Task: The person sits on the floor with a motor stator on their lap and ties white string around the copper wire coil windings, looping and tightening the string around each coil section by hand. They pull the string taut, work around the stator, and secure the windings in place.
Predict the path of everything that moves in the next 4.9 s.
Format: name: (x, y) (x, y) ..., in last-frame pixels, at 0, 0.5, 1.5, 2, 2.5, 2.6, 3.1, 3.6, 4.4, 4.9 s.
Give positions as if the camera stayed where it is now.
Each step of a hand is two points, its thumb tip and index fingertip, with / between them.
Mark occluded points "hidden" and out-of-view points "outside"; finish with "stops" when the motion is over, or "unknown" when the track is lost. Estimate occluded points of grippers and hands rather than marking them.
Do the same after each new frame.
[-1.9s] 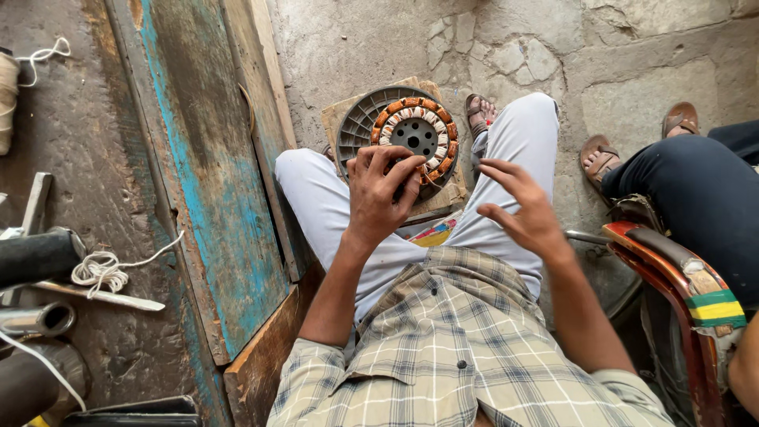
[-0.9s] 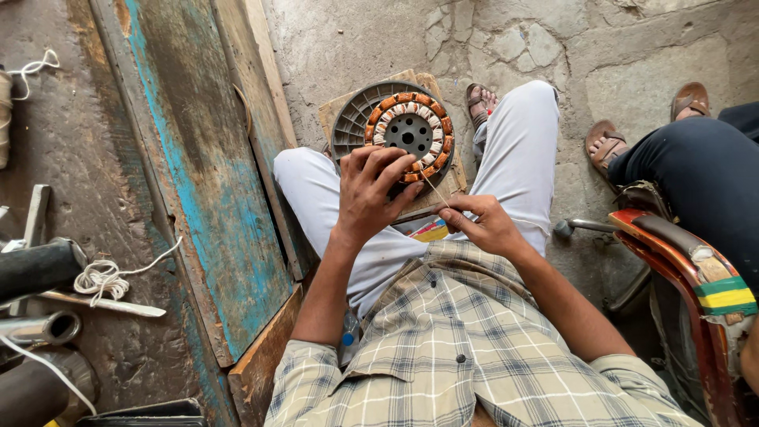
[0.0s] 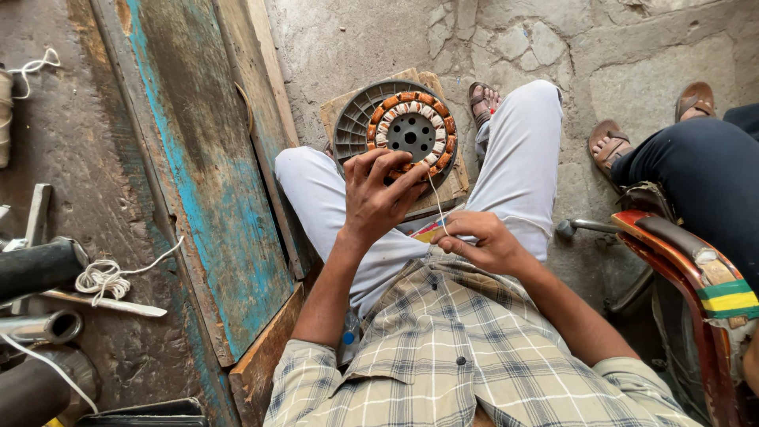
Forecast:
length of white binding string: (439, 206) (450, 201) (439, 193) (440, 192) (438, 191) (440, 191) (438, 193) (438, 195) (442, 196) (436, 193)
left hand: (424, 186)/(421, 165) (426, 188)/(418, 164) (425, 184)/(412, 161) (425, 184)/(426, 163) (428, 188)/(426, 164) (431, 186)/(422, 165) (431, 187)/(420, 167) (433, 190)/(423, 165) (233, 251)/(230, 158) (191, 284)/(202, 181)
right hand: (443, 246)/(440, 241) (470, 233)/(454, 232) (466, 206)/(452, 225) (467, 206)/(454, 225) (460, 203)/(451, 222) (462, 202)/(453, 221) (460, 206)/(453, 226) (454, 217)/(449, 230) (458, 218)/(451, 235) (452, 215)/(447, 234)

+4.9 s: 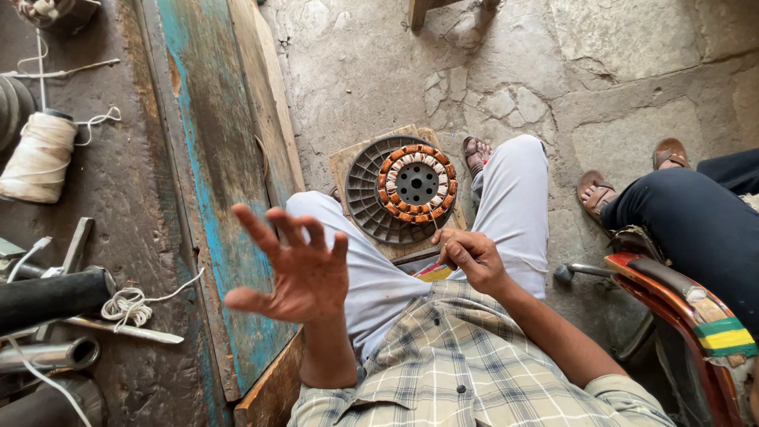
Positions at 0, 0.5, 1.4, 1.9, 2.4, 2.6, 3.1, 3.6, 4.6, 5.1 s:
length of white binding string: (436, 227) (442, 227) (442, 224) (442, 224) (440, 225) (441, 227) (434, 228) (441, 220) (533, 229) (495, 222)
left hand: (225, 299)/(243, 209) (433, 242)/(427, 211) unknown
right hand: (451, 246)/(447, 264) (470, 240)/(462, 261) (462, 241)/(456, 261) (463, 241)/(455, 260) (462, 245)/(454, 263) (463, 245)/(454, 264) (453, 245)/(447, 262) (462, 245)/(456, 258) (570, 204)/(569, 183) (497, 286)/(482, 229)

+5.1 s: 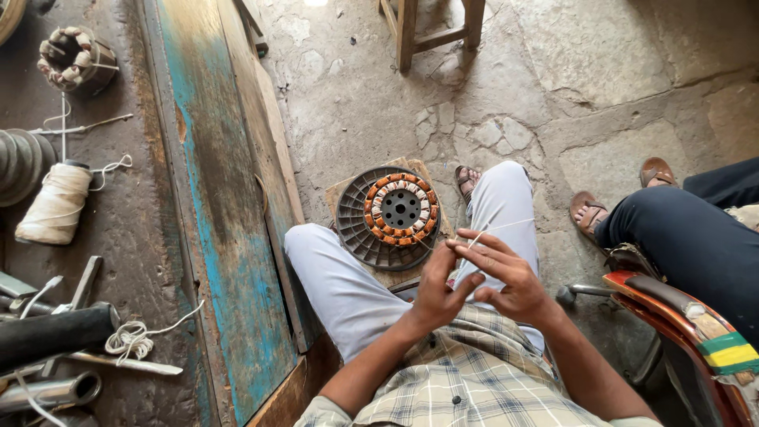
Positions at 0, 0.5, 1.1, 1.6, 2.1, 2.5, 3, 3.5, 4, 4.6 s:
length of white binding string: (472, 242) (501, 238) (494, 257) (475, 260) (422, 254) (419, 237) (425, 251) (402, 243) (406, 242) (411, 246)
left hand: (478, 275)/(468, 254) (489, 285)/(476, 248) (455, 291)/(448, 296) (468, 307)/(469, 288) (414, 270)/(413, 257) (396, 264)/(403, 253) (404, 265)/(414, 255) (395, 254)/(392, 244) (386, 253)/(383, 247) (393, 254)/(390, 250)
right hand: (475, 301)/(459, 248) (543, 227)/(529, 199) (577, 187)/(571, 182) (494, 204)/(495, 175) (440, 261)/(430, 248) (441, 241)/(436, 222) (440, 253)/(436, 237) (423, 235)/(420, 230) (409, 201)/(408, 200) (394, 195)/(394, 191)

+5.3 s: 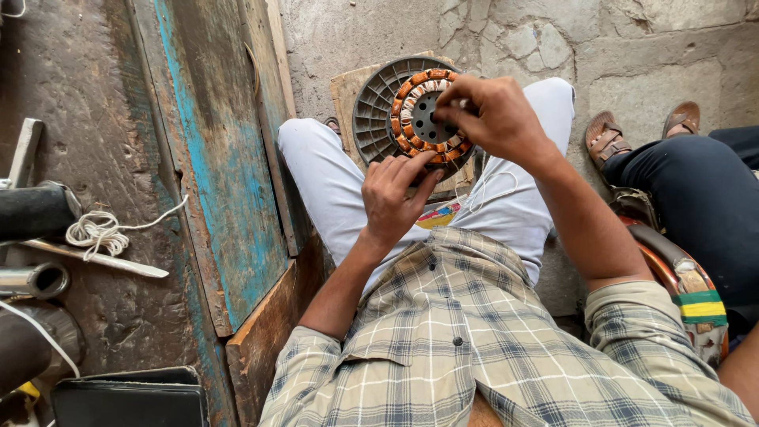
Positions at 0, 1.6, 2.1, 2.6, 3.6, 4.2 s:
length of white binding string: (453, 166) (518, 167) (605, 144) (476, 177) (450, 143) (470, 199)
left hand: (440, 172)/(431, 154) (466, 137)/(462, 129) (458, 150)/(469, 136) (444, 126)/(446, 123) (443, 102)/(441, 92) (450, 165)/(452, 141)
right hand: (442, 112)/(443, 101) (564, 183)/(561, 176) (696, 161)/(755, 119) (491, 210)/(483, 198) (468, 180)/(472, 156) (484, 252)/(477, 238)

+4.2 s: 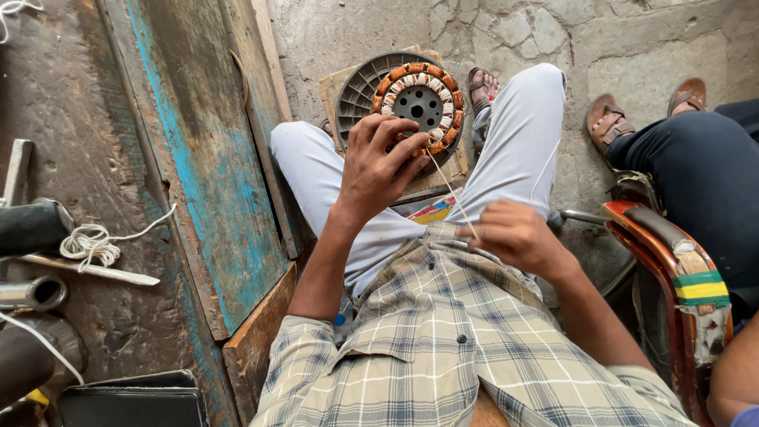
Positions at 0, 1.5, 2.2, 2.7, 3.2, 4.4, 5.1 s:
length of white binding string: (451, 192) (439, 182) (445, 182) (454, 182) (442, 166) (445, 163) (440, 158)
right hand: (468, 245)/(460, 231) (437, 210)/(428, 210) (447, 214)/(438, 209) (471, 226)/(446, 222) (483, 182)/(454, 204) (477, 184)/(458, 205) (462, 187)/(448, 203)

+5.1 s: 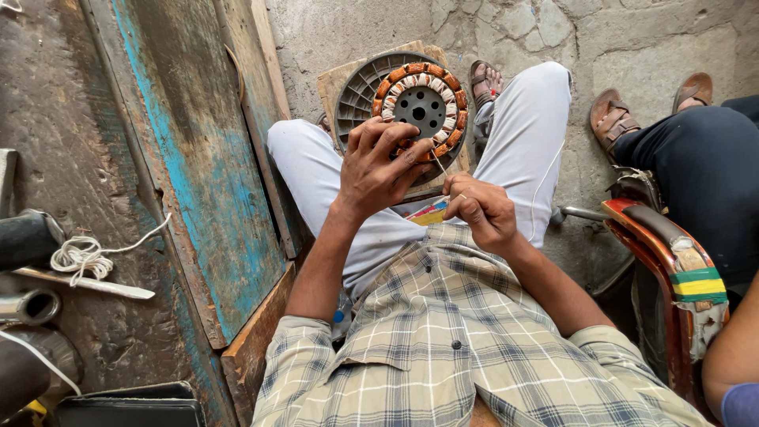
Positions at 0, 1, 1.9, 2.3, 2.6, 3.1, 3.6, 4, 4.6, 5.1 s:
length of white binding string: (444, 171) (446, 177) (469, 200) (449, 187) (440, 193) (416, 184) (443, 178) (475, 182) stops
left hand: (429, 167)/(430, 142) (431, 170)/(419, 156) (462, 229)/(470, 206) (462, 228)/(471, 188) (433, 193)/(422, 178) (416, 196)/(397, 224) (451, 180)/(430, 202) (473, 190)/(456, 178) (478, 186)/(458, 180) (476, 190)/(461, 184)
right hand: (466, 203)/(451, 216) (469, 212)/(453, 224) (498, 170)/(476, 189) (454, 188)/(448, 199) (452, 197)/(453, 201) (420, 174)/(423, 179) (460, 164)/(457, 188) (516, 193)/(490, 210) (507, 150)/(509, 183) (503, 155)/(502, 188)

